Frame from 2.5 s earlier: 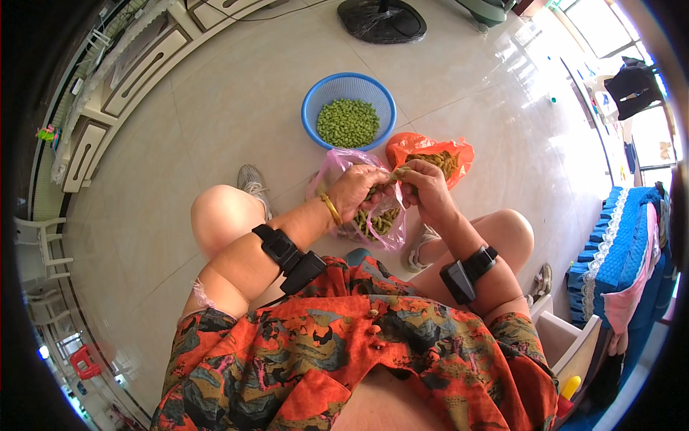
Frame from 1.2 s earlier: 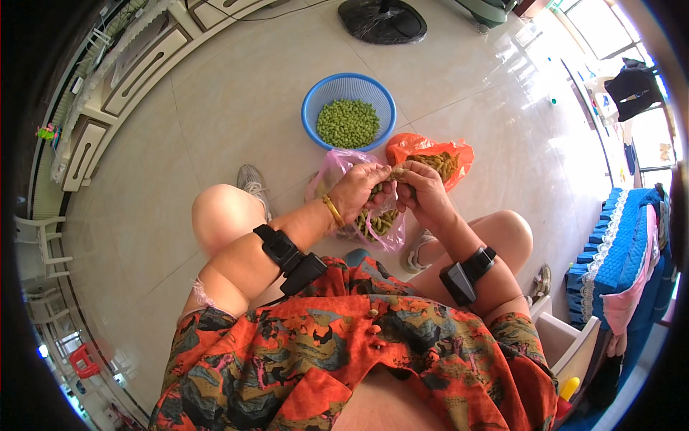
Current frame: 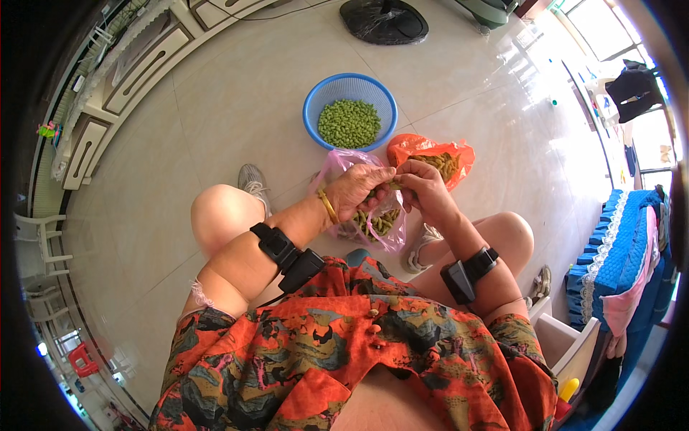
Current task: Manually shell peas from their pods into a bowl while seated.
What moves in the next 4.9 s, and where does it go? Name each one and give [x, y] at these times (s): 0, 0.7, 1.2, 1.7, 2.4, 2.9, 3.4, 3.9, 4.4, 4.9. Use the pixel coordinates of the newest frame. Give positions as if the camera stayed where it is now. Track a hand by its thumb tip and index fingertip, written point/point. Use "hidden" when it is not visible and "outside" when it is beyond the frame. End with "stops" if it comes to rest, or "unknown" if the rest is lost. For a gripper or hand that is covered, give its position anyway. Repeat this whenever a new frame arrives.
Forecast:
green pea pod: [395, 183] [394, 189] [391, 194] [390, 192] [422, 169] hidden hidden hidden hidden hidden
left hand: [390, 171]/[393, 183] [389, 177]/[391, 190] [388, 183]/[387, 193] [387, 179]/[385, 186] [381, 180]/[380, 186] [382, 180]/[380, 185] [391, 194]/[394, 188] [382, 177]/[382, 180] stops
right hand: [400, 176]/[395, 177] [400, 182]/[393, 187] [396, 185]/[391, 192] [396, 182]/[389, 187] [428, 170]/[422, 175] [458, 155]/[449, 159] [386, 167]/[375, 184] [389, 169]/[376, 186] [396, 172]/[390, 184] [399, 175]/[388, 184]

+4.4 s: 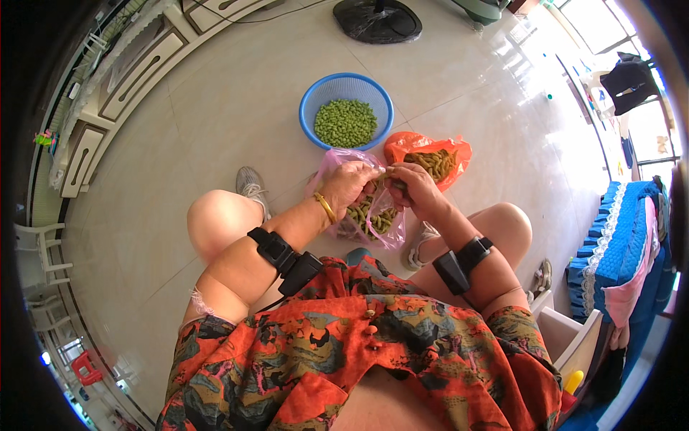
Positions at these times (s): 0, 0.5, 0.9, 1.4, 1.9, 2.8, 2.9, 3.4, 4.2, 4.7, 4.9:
green pea pod: [384, 175] [387, 175] [384, 177] [389, 177] [384, 182] [391, 177] [392, 180] [392, 177] [397, 179] [428, 174] hidden
handful of shelled peas: hidden hidden hidden hidden hidden hidden hidden [373, 191] [354, 155] [345, 139] hidden
left hand: [379, 169]/[378, 179] [379, 171]/[378, 181] [378, 172]/[376, 183] [392, 171]/[386, 184] [382, 165]/[387, 179] [390, 172]/[382, 186] [389, 174]/[384, 189] [386, 175]/[391, 183] [378, 190]/[384, 189] [347, 124]/[351, 126] [338, 108]/[342, 113]
right hand: [394, 170]/[387, 182] [397, 172]/[386, 182] [394, 178]/[387, 186] [394, 177]/[393, 187] [391, 183]/[391, 193] [395, 175]/[396, 178] [398, 177]/[398, 182] [400, 176]/[398, 175] [409, 176]/[408, 178] [435, 168]/[426, 165] [430, 171]/[420, 162]

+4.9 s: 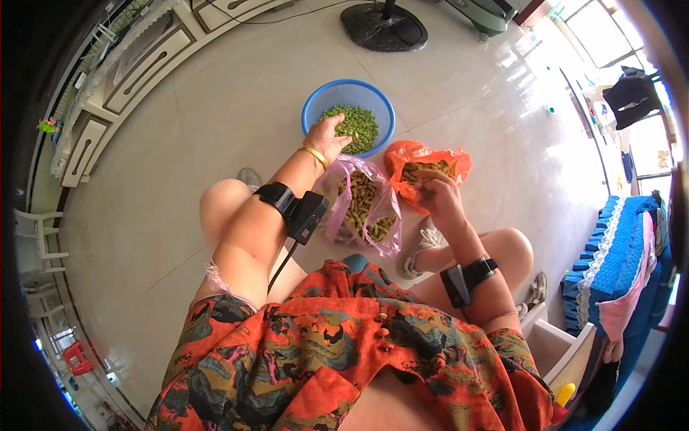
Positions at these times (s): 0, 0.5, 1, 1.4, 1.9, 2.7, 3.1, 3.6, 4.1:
green pea pod: hidden hidden [384, 183] [385, 184] [388, 184] [403, 171] hidden hidden hidden
left hand: [341, 114]/[344, 119] [394, 176]/[392, 183] [383, 172]/[384, 184] [382, 171]/[379, 186] [389, 173]/[384, 187] [400, 170]/[396, 178] [361, 157]/[357, 166] [364, 149]/[361, 157] [326, 144]/[327, 151]
right hand: [429, 181]/[420, 171] [401, 187]/[406, 152] [392, 185]/[386, 170] [393, 187]/[388, 191] [395, 186]/[388, 193] [404, 178]/[392, 174] [404, 157]/[411, 175] [369, 142]/[377, 155] [312, 145]/[315, 164]

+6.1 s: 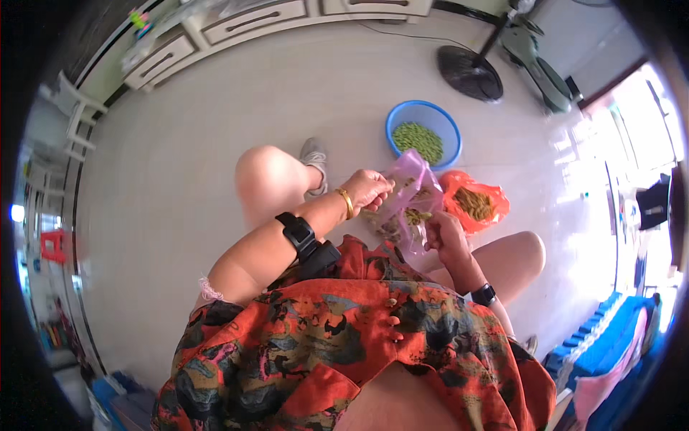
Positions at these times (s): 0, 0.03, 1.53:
left hand: [398, 185]/[392, 192] [400, 184]/[394, 192] [389, 148]/[390, 157]
right hand: [435, 216]/[433, 226] [438, 221]/[436, 230] [506, 247]/[507, 244]

